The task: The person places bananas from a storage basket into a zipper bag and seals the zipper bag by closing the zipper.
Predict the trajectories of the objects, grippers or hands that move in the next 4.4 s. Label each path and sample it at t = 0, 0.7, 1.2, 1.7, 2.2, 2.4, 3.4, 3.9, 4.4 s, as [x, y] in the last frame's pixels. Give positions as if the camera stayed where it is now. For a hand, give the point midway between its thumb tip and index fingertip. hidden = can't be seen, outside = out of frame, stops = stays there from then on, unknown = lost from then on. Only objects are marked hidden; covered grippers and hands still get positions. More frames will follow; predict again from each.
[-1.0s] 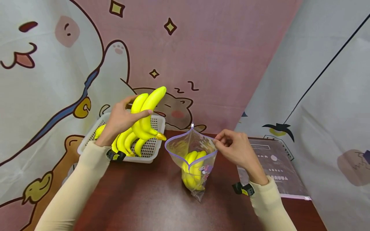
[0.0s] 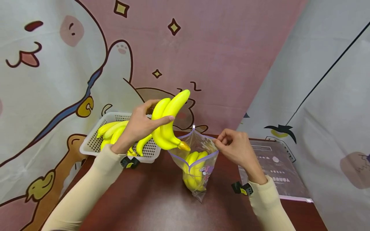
banana bunch with orange stem: [166, 122] [181, 133] [185, 138] [189, 142] [189, 144] [189, 145] [189, 149] [191, 151] [192, 156]
left hand: [172, 109] [188, 122] [194, 131] [192, 136] [190, 137] [190, 138] [193, 144] [198, 140] [199, 140]
right hand: [221, 143] [219, 141] [219, 138] [221, 136] [219, 134] [219, 134] [217, 136] [216, 136] [210, 137]

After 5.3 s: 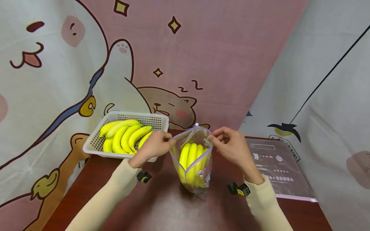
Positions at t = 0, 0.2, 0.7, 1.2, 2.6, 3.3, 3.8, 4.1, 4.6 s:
left hand: [173, 144] [176, 143] [187, 136] [186, 131] [167, 129] [152, 123] [134, 125] [126, 128] [126, 134]
right hand: [215, 139] [216, 148] [219, 153] [224, 151] [227, 151] stops

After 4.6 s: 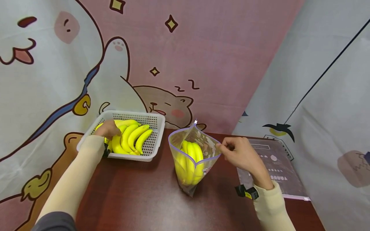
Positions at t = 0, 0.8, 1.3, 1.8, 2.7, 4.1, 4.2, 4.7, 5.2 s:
yellow banana piece with thick stem: [116, 141] [122, 137] [125, 134] [138, 127] [151, 115] [177, 141] [176, 144] [180, 146] [179, 148]
left hand: [121, 133] [130, 132] [134, 123] [144, 114] [161, 98] [192, 134] [193, 136] [195, 142] [193, 139]
right hand: [224, 151] [224, 151] [224, 151] [224, 149] [222, 147] [215, 144] [215, 144] [217, 142] [214, 142]

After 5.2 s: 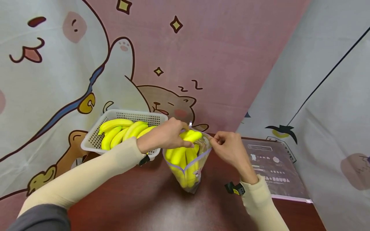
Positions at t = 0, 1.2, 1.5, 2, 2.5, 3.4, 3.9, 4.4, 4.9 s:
yellow banana piece with thick stem: [182, 147] [200, 158] stops
single yellow banana: [114, 123] [114, 123] [114, 123] [114, 123] [114, 123] [114, 123] [114, 123] [126, 121] [125, 123]
left hand: [195, 139] [174, 142] [170, 137] [173, 135] [152, 120] [131, 117] [123, 121] [119, 122] [121, 125]
right hand: [216, 142] [215, 145] [214, 156] [219, 155] [221, 153] [220, 151] stops

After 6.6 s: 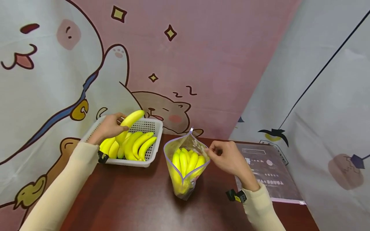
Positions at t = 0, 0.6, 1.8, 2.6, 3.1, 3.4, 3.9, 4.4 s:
single yellow banana: [127, 124] [139, 125] [167, 128] [181, 144] [182, 149] [183, 151] [183, 156] [185, 156]
left hand: [132, 124] [144, 123] [172, 127] [186, 149] [186, 154] [184, 158] [184, 150] [178, 135]

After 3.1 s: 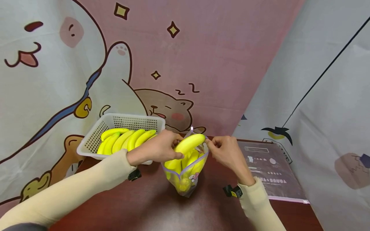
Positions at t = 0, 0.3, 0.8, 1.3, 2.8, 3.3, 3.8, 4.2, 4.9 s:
left hand: [188, 152] [186, 156] [187, 148] [181, 133] [132, 116] [121, 130] [115, 138] [115, 140] [122, 135]

